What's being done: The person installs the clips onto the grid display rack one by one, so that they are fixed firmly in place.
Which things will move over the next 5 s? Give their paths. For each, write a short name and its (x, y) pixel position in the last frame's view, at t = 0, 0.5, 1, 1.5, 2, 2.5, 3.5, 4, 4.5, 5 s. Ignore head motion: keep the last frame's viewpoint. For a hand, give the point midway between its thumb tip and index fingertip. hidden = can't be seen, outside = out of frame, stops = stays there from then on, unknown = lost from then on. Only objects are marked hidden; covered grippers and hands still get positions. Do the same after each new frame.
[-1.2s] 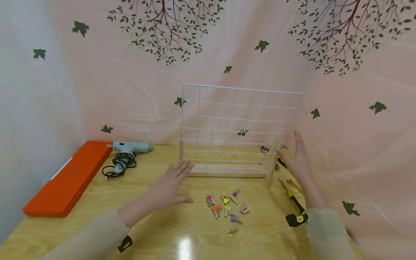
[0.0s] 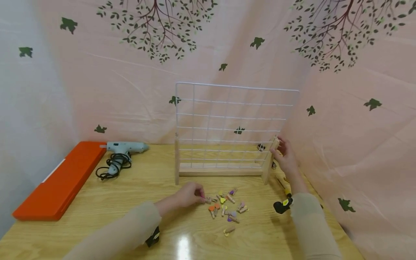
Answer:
magenta heart clip: (205, 200) (190, 177) (168, 132) (172, 130) stops
orange heart clip: (212, 212) (212, 212) (212, 212) (212, 212) (212, 212) (212, 212) (213, 210) (212, 208) (192, 164) (168, 121)
left hand: (205, 199) (193, 179) (167, 131) (172, 128) (173, 130) (174, 138) (216, 209) (211, 208) (191, 161) (166, 118)

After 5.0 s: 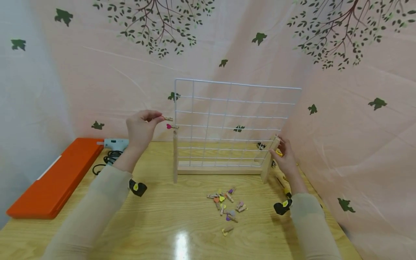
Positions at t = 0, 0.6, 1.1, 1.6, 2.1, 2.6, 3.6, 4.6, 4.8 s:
pale gray heart clip: (213, 196) (213, 196) (213, 196) (213, 196) (213, 196) (209, 193) (181, 151) (171, 102) (171, 103)
left hand: (164, 115) (170, 113) (181, 134) (209, 179) (215, 197) (213, 196) (185, 149) (167, 100) (167, 100)

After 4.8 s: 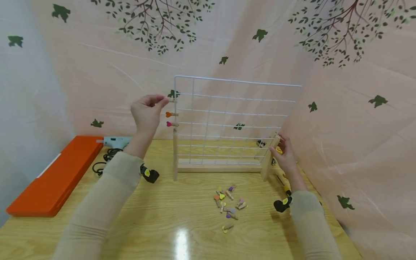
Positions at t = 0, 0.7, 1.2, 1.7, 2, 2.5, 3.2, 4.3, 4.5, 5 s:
orange heart clip: (217, 201) (217, 201) (217, 201) (217, 201) (218, 202) (207, 171) (166, 90) (170, 86) stops
left hand: (167, 98) (167, 98) (201, 153) (219, 195) (220, 199) (207, 168) (162, 87) (194, 119) (210, 148) (223, 186)

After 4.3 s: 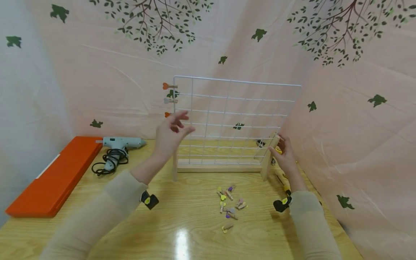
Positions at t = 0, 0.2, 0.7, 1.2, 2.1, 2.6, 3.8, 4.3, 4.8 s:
yellow heart clip: (219, 192) (219, 192) (219, 192) (220, 192) (197, 113) (184, 70) (185, 73) stops
left hand: (192, 119) (209, 148) (222, 185) (222, 189) (201, 107) (187, 62) (220, 170) (224, 197) (225, 193)

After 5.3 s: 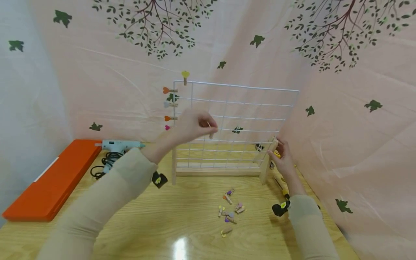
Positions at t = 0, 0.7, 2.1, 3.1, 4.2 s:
yellow heart clip: (211, 132) (201, 75) (202, 78) stops
yellow heart clip: (220, 211) (220, 211) (220, 211) (217, 200) (221, 79)
left hand: (218, 131) (203, 66) (223, 198) (220, 202) (226, 70)

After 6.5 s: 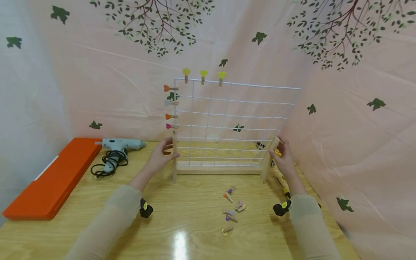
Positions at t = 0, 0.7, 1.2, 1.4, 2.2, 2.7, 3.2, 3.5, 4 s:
purple heart clip: (231, 191) (231, 191) (230, 190) (230, 190) (247, 143) (248, 80) (240, 81) stops
right hand: (273, 143) (253, 162) (229, 191) (228, 191) (247, 141) (250, 73) (240, 76) (243, 80) (226, 166)

